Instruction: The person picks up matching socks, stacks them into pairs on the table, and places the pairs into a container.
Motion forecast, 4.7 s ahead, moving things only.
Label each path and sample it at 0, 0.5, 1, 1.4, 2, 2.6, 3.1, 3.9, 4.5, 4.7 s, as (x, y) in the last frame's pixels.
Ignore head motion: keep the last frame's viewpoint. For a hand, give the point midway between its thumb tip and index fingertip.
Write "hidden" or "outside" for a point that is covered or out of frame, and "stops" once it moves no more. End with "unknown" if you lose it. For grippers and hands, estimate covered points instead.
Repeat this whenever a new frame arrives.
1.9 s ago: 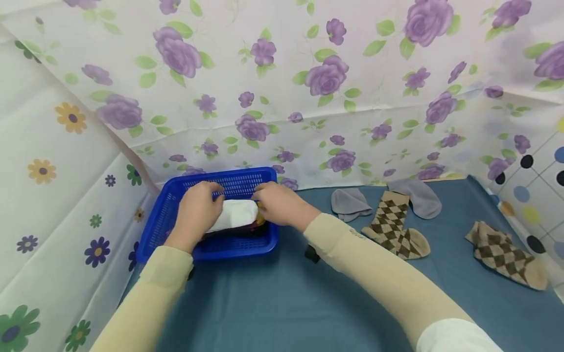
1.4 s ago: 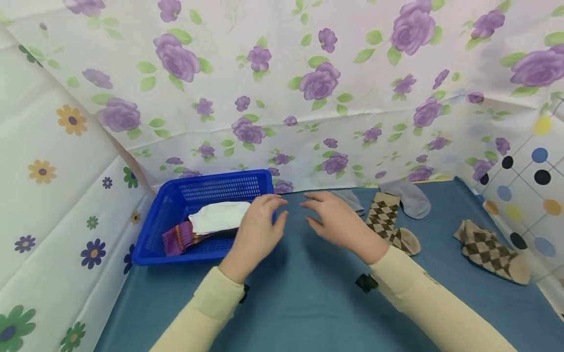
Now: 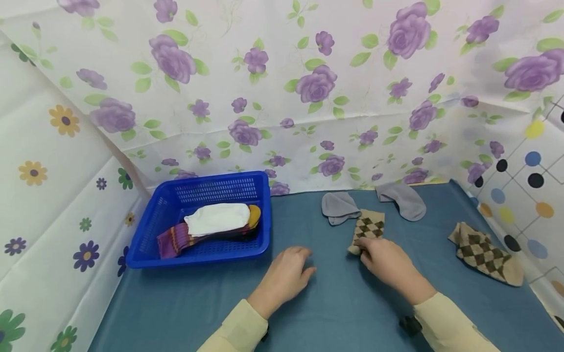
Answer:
brown argyle sock: (368, 232) (339, 259) (319, 251) (330, 243) (322, 258) (330, 257) (339, 245) (333, 246) stops
left hand: (310, 257) (332, 242) (312, 240) (312, 227) (316, 228) (320, 231) (312, 225) (323, 241) (300, 246) (294, 246)
right hand: (353, 248) (331, 237) (323, 238) (339, 227) (335, 235) (329, 243) (339, 236) (326, 236) (348, 238) (352, 239)

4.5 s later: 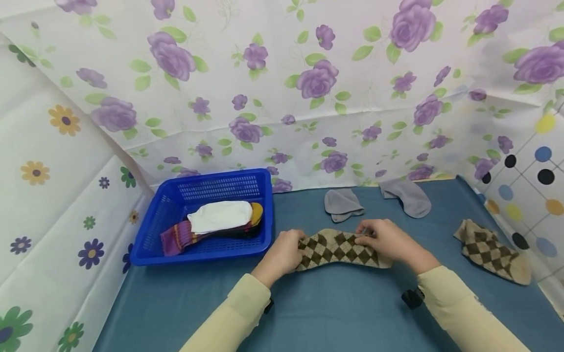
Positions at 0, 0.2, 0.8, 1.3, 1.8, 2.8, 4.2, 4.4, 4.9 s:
brown argyle sock: (491, 252) (491, 252) (491, 252) (501, 260) (420, 246) (354, 239) (337, 213) (340, 211) (340, 231)
left hand: (302, 243) (296, 244) (291, 254) (290, 255) (291, 256) (325, 227) (294, 214) (288, 217) (295, 236)
right hand: (350, 236) (355, 237) (400, 220) (443, 237) (408, 226) (348, 222) (368, 211) (371, 204) (364, 222)

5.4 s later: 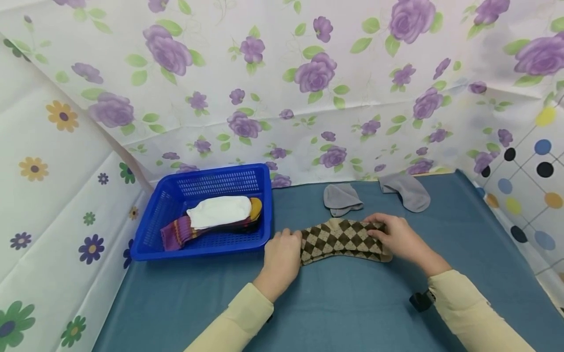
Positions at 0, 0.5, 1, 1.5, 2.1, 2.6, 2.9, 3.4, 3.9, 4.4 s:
brown argyle sock: (338, 250) (338, 250) (338, 250) (335, 251) (336, 250) (337, 251) (338, 254) (323, 237) (272, 217) (220, 203)
brown argyle sock: (338, 236) (338, 239) (334, 241) (333, 241) (335, 241) (336, 244) (337, 248) (326, 228) (282, 205) (227, 194)
left hand: (294, 244) (291, 245) (291, 249) (291, 252) (288, 252) (288, 253) (287, 253) (276, 233) (230, 210) (180, 202)
right hand: (359, 227) (362, 230) (359, 239) (362, 246) (366, 241) (368, 248) (372, 255) (362, 236) (323, 215) (269, 201)

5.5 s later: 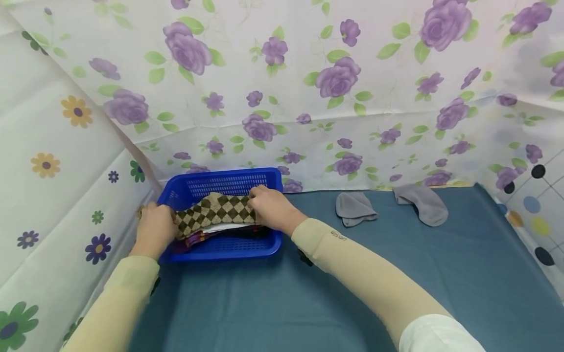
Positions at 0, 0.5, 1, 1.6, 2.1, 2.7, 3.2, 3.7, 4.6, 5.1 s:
brown argyle sock: (216, 210) (220, 209) (234, 210) (215, 212) stops
gray sock: (354, 207) (354, 207) (354, 207) (354, 207) (354, 207) (351, 204) (345, 215) (342, 241) (353, 230) (361, 230)
left hand: (176, 223) (189, 222) (224, 199) (315, 223) (320, 255) (316, 260) (314, 253) (330, 227) (338, 247) (316, 240)
right hand: (252, 210) (254, 214) (266, 194) (321, 214) (337, 233) (337, 220) (347, 217) (342, 222) (357, 202) (391, 207)

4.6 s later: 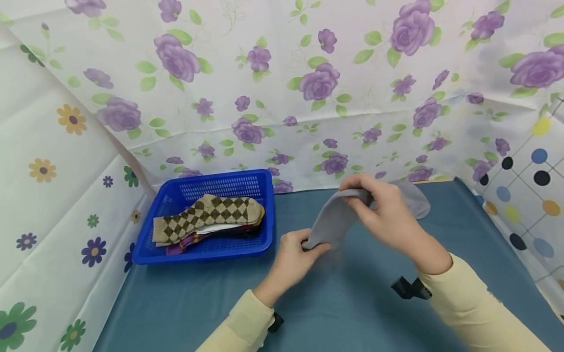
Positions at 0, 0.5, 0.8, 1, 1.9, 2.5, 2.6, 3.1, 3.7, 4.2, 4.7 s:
gray sock: (333, 220) (345, 220) (345, 224) (345, 224) (340, 236) (339, 235) (340, 234) (345, 243) stops
gray sock: (414, 198) (414, 198) (414, 198) (414, 198) (414, 198) (414, 198) (414, 198) (414, 198) (396, 190) (392, 200) (387, 211)
left hand: (324, 240) (304, 234) (306, 234) (307, 234) (298, 242) (304, 250) stops
right hand: (338, 195) (371, 200) (368, 213) (365, 220) (363, 237) (363, 242) (362, 242) (368, 210) (379, 199) (387, 209) (383, 214)

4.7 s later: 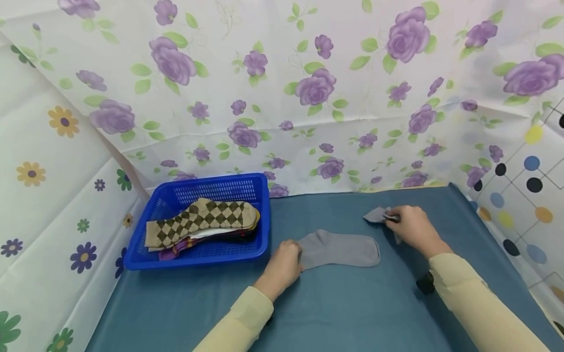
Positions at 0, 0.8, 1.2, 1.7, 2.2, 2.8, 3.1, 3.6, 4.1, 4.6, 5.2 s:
gray sock: (382, 216) (343, 231) (338, 227) (334, 223) (335, 226) (336, 234) (334, 242) (337, 246) (336, 247) (340, 232) (339, 242)
left hand: (299, 259) (327, 240) (308, 226) (298, 222) (297, 223) (299, 237) (296, 252) (297, 246) (299, 250) (298, 241) (299, 253)
right hand: (379, 218) (334, 232) (348, 224) (359, 223) (365, 220) (360, 231) (360, 243) (360, 240) (360, 243) (366, 231) (369, 241)

